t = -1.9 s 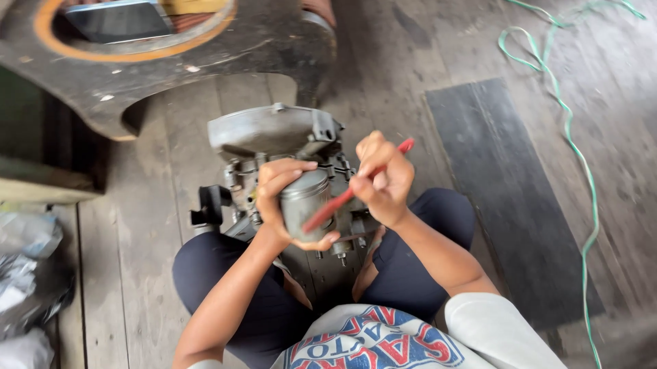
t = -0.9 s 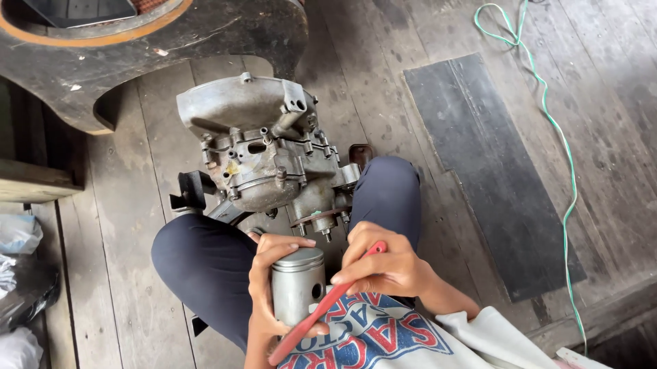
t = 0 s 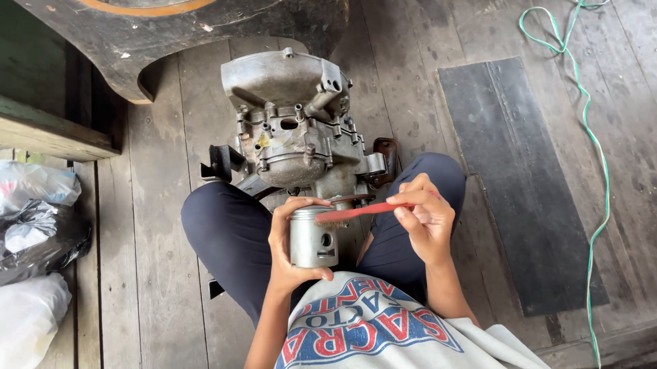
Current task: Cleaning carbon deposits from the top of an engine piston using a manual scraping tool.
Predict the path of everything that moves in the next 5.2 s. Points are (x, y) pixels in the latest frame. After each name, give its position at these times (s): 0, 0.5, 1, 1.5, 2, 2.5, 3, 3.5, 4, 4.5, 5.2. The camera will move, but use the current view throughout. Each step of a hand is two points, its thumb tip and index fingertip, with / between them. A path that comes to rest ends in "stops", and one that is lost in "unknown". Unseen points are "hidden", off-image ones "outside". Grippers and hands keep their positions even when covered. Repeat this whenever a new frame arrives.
silver metal piston: (314, 237) (315, 228) (301, 220) (303, 204) (312, 218) (305, 216) (310, 211) (302, 215) (310, 216) (313, 222) (317, 224)
red-handled brush: (375, 209) (367, 224) (358, 200) (348, 212) (374, 186) (359, 209) (376, 181) (356, 204) (359, 221) (375, 190) (369, 202)
left hand: (341, 282)/(311, 204) (340, 271)/(319, 198) (333, 258)/(305, 187) (335, 238)/(298, 171) (347, 251)/(308, 182) (338, 246)/(303, 185) (342, 240)/(309, 181) (336, 242)/(301, 185) (343, 243)/(310, 186) (345, 251)/(315, 189) (348, 255)/(319, 193)
right hand: (394, 211)/(383, 207) (383, 222)/(380, 215) (373, 201)/(373, 192) (364, 201)/(367, 193) (387, 189)/(388, 186) (371, 200)/(374, 196) (388, 185)/(393, 184) (367, 202)/(370, 197) (372, 206)/(375, 202) (387, 190)/(389, 187) (386, 201)/(385, 197)

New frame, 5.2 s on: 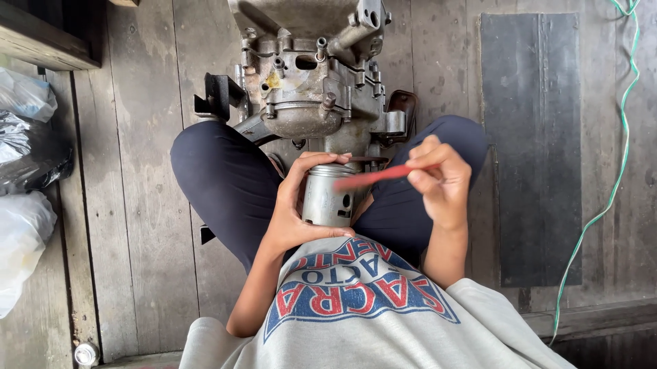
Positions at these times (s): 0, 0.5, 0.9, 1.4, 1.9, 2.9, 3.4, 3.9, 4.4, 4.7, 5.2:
red-handled brush: (388, 173) (377, 185) (367, 199) (362, 205) (369, 206) (387, 157) (364, 191) (369, 183) (385, 160) (390, 150) (373, 177)
left hand: (359, 233)/(336, 159) (352, 234)/(328, 158) (354, 234)/(328, 162) (350, 231)/(322, 160) (355, 239)/(329, 158) (354, 228)/(324, 155) (351, 228)/(323, 156) (351, 227)/(322, 155) (355, 229)/(327, 155) (352, 226)/(324, 155) (355, 235)/(333, 159)
right hand: (407, 176)/(406, 170) (393, 182)/(396, 176) (377, 193)/(383, 185) (371, 200)/(378, 188) (376, 196)/(388, 186) (395, 163)/(408, 161) (369, 186)/(382, 176) (372, 174)/(383, 164) (387, 158)/(400, 156) (392, 154)/(407, 152) (375, 178)/(389, 170)

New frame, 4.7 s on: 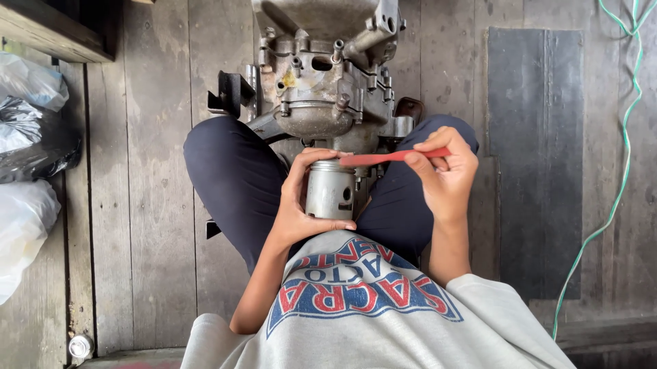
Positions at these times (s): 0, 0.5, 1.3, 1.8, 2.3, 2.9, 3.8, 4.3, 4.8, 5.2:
silver metal piston: (332, 190) (329, 196) (332, 202) (331, 201) (332, 201) (329, 203) (339, 203) (336, 199) (339, 200) (341, 203)
red-handled brush: (396, 156) (379, 181) (371, 198) (392, 173) (368, 200) (376, 202) (401, 173) (377, 205) (396, 184) (413, 176)
left hand: (357, 227)/(333, 157) (360, 235)/(341, 161) (361, 238)/(341, 165) (361, 239)/(341, 166) (362, 237)/(340, 165) (361, 242)/(339, 169) (369, 241)/(349, 168) (365, 237)/(345, 166) (366, 237)/(347, 166) (369, 240)/(351, 167)
right hand: (397, 159)/(412, 159) (380, 181)/(394, 175) (379, 187)/(394, 181) (394, 170)/(407, 168) (376, 187)/(387, 178) (374, 200)/(389, 187) (405, 175)/(416, 170) (380, 197)/(393, 187) (403, 179)/(413, 175) (409, 175)/(417, 172)

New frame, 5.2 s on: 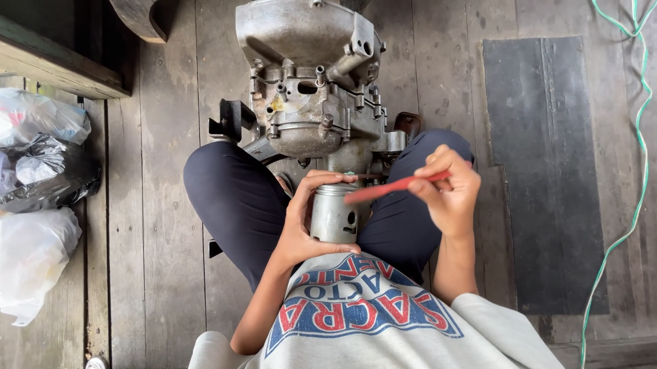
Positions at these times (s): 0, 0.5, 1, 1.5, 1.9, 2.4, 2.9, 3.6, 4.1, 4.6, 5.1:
silver metal piston: (335, 213) (337, 215) (336, 215) (334, 217) (366, 150) (326, 74) (332, 51) (330, 43) (332, 60) (337, 68) (332, 68)
red-handled brush: (403, 184) (392, 201) (381, 208) (395, 187) (455, 145) (411, 58) (396, 57) outside (385, 55) (404, 39) (421, 22)
left hand: (364, 247)/(342, 179) (366, 249)/(344, 179) (366, 250)/(344, 182) (364, 255)/(342, 182) (408, 215)/(392, 94) (362, 136)/(331, 12) (366, 104)/outside (365, 86)/(339, 4) (366, 100)/(336, 18) (372, 111)/(338, 26) (369, 110)/(335, 23)
right hand: (399, 183)/(409, 180) (390, 193)/(401, 186) (380, 205)/(392, 196) (397, 189)/(406, 183) (479, 156)/(503, 123) (428, 55)/(458, 41) (409, 48)/(429, 36) outside/(413, 3) (392, 40)/(391, 42) (409, 27)/(411, 30) (424, 11)/(425, 13)

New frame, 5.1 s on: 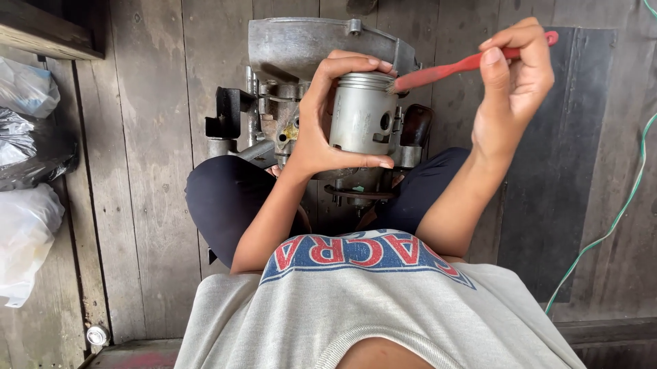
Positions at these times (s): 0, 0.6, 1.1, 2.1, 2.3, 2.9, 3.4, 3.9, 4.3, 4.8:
silver metal piston: (362, 114) (360, 111) (369, 113) (373, 113) (373, 114) (378, 115) (373, 113) stops
red-handled brush: (473, 63) (411, 102) (435, 92) (467, 64) (436, 78) (441, 89) (456, 83) (460, 84) (476, 78) (454, 80)
left hand: (398, 164)/(374, 65) (390, 162)/(368, 63) (405, 160)/(382, 71) (407, 159)/(386, 70) stops
right hand: (480, 53)/(479, 50) (425, 82)/(421, 76) (458, 70)/(482, 41) (483, 47)/(504, 23) (460, 56)/(471, 35) (461, 66)/(479, 41) (464, 64)/(488, 40) (459, 68)/(512, 22) (475, 66)/(536, 11) (453, 65)/(499, 16)

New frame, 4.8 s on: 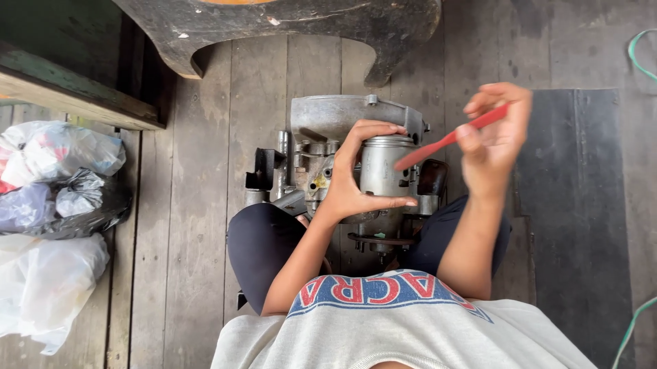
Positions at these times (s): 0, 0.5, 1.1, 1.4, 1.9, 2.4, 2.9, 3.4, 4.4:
red-handled brush: (453, 137) (440, 150) (456, 145) (428, 160) (444, 155) (463, 152) (471, 144) (474, 141) (463, 140)
right hand: (450, 126)/(483, 90) (440, 138)/(470, 100) (451, 135)/(494, 95) (424, 151)/(466, 103) (438, 145)/(484, 97) (456, 144)/(503, 99) (466, 132)/(511, 95) (474, 129)/(510, 98) (468, 134)/(486, 130)

